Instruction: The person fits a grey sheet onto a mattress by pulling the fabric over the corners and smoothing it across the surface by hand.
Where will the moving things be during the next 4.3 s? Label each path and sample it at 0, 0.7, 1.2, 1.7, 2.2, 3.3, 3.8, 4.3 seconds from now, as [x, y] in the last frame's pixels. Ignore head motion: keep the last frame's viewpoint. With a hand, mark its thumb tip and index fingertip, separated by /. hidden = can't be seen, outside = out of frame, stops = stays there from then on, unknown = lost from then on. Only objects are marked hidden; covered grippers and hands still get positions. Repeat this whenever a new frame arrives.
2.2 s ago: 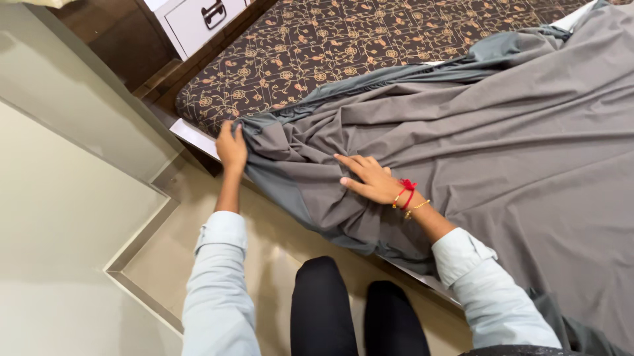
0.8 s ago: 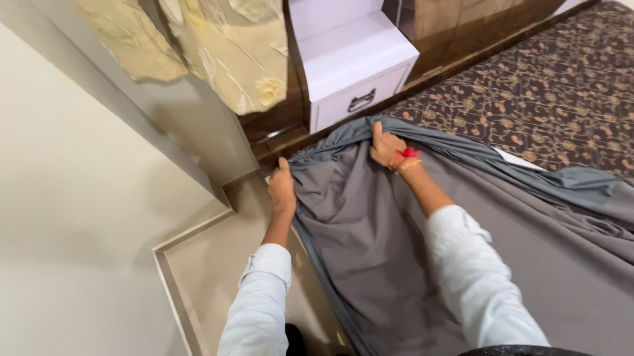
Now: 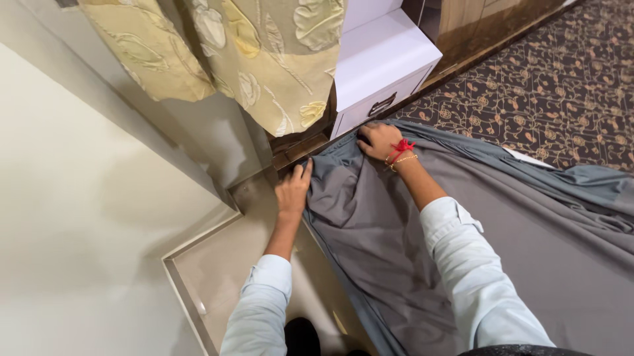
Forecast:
grey fitted sheet: [495, 247] [500, 232] [493, 223] [495, 227] [521, 223] [498, 221] [503, 222] [502, 218]
left hand: [300, 176]/[308, 160] [296, 179]/[299, 166] [296, 185]/[300, 167] [297, 182]/[298, 173] [304, 180]/[307, 185] [299, 172]/[303, 183] [296, 178]/[302, 186] [350, 171]/[331, 151]
right hand: [360, 143]/[363, 134] [354, 145]/[349, 138] [344, 139]/[357, 144] [376, 151]/[377, 131] [409, 103]/[417, 99] [373, 124]/[378, 125] [375, 130]/[376, 125] [377, 127]/[377, 122]

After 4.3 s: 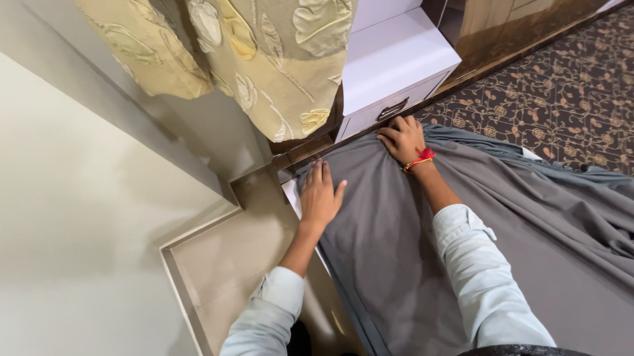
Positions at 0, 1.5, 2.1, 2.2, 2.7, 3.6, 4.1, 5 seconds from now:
grey fitted sheet: [500, 242] [522, 245] [538, 246] [537, 239] [539, 233] [534, 238] [524, 231] [512, 244]
left hand: [347, 181]/[329, 159] [335, 174]/[339, 157] [362, 169]/[342, 152] [363, 167]/[350, 151] [369, 156]/[370, 134] [389, 153]/[372, 138] [362, 178]/[334, 151] [323, 185]/[298, 170]
right hand: [379, 136]/[379, 131] [415, 136]/[408, 121] [410, 123]/[411, 122] [409, 123]/[410, 121] [419, 122]/[411, 114] [395, 145]/[395, 124] [385, 141]/[391, 127] [379, 147]/[387, 127]

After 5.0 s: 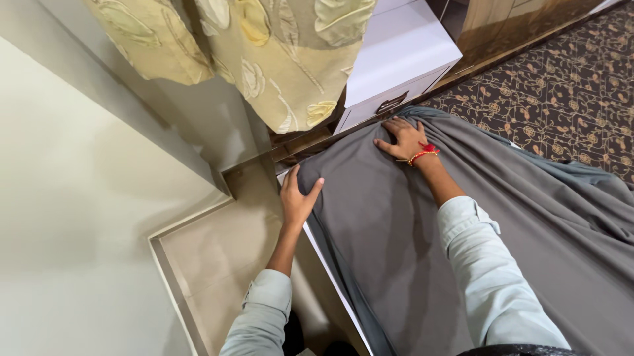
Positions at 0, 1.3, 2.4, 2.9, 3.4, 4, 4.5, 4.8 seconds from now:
grey fitted sheet: [505, 242] [520, 240] [524, 243] [533, 242] [521, 237] [570, 292] outside outside
left hand: [320, 180]/[295, 165] [383, 154]/[370, 129] [398, 146]/[375, 131] [401, 145]/[379, 128] [400, 150]/[383, 125] [395, 136]/[382, 124] [427, 202]/[433, 172] [426, 204]/[435, 173]
right hand: [376, 144]/[384, 124] [410, 129]/[411, 122] [399, 123]/[406, 119] [413, 132]/[410, 113] [397, 125]/[403, 122] [437, 252]/[458, 226] [473, 240]/[491, 215] [478, 241]/[497, 217]

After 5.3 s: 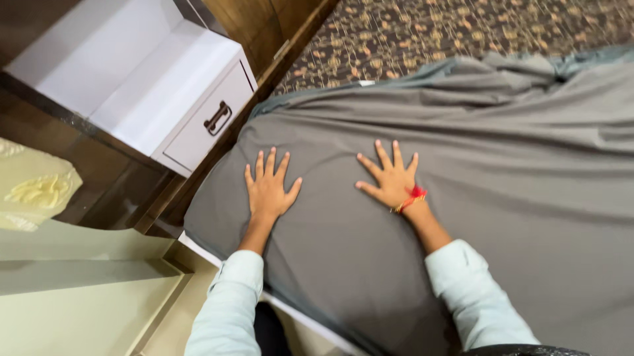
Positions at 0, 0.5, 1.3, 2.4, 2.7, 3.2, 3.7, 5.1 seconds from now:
grey fitted sheet: [466, 183] [501, 240] [465, 267] [542, 297] [551, 306] [526, 274] [532, 245] [545, 273]
left hand: [299, 182]/[286, 155] [302, 183]/[286, 156] [302, 188]/[290, 162] [389, 317]/[394, 280] [389, 320]/[396, 285] [501, 348]/[505, 301] [501, 348]/[516, 305] [479, 337]/[488, 306]
right hand: [357, 186]/[361, 156] [384, 330]/[408, 278] [386, 318]/[396, 304] outside outside outside outside outside

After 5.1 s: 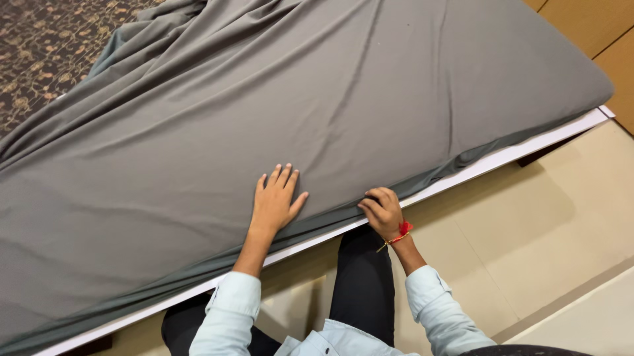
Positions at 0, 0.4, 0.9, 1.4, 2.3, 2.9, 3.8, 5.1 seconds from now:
grey fitted sheet: [297, 119] [292, 124] [275, 131] [237, 147] [177, 175] [148, 180] [144, 176] [206, 154]
left hand: [304, 194]/[294, 170] [270, 247]/[265, 216] [202, 271]/[204, 261] [123, 318]/[119, 305] outside outside outside [127, 298]/[108, 282]
right hand: [359, 203]/[364, 200] [361, 204]/[361, 200] [302, 234]/[303, 226] [252, 259]/[248, 249] [106, 339]/[91, 339] [71, 336]/[50, 333] [75, 333]/[52, 332] [202, 261]/[200, 257]

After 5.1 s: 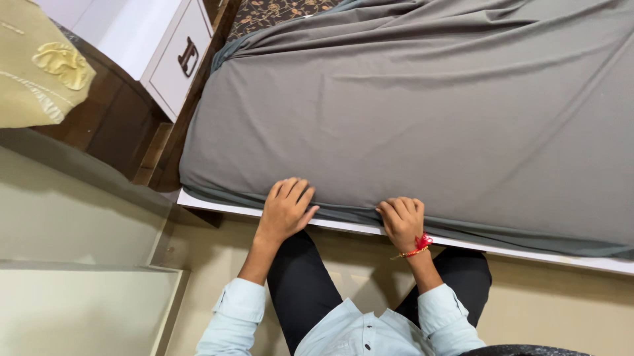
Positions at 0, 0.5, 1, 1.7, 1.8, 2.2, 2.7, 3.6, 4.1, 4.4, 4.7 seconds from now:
grey fitted sheet: [446, 119] [489, 107] [506, 108] [504, 111] [503, 109] [500, 109] [513, 104] [523, 104] stops
left hand: [317, 207]/[312, 187] [378, 182]/[372, 145] [398, 180]/[386, 144] [407, 174]/[400, 139] [406, 174]/[400, 139] [454, 176]/[445, 139] [461, 171]/[457, 137] [520, 162]/[519, 131] stops
right hand: [378, 209]/[381, 205] [436, 206]/[439, 202] [468, 216]/[474, 206] [503, 218]/[511, 213] [506, 219]/[513, 215] [513, 219]/[518, 216] [540, 217]/[546, 211] [598, 210]/[582, 223] [623, 210]/[610, 228] [624, 210]/[611, 224] outside/[628, 222]

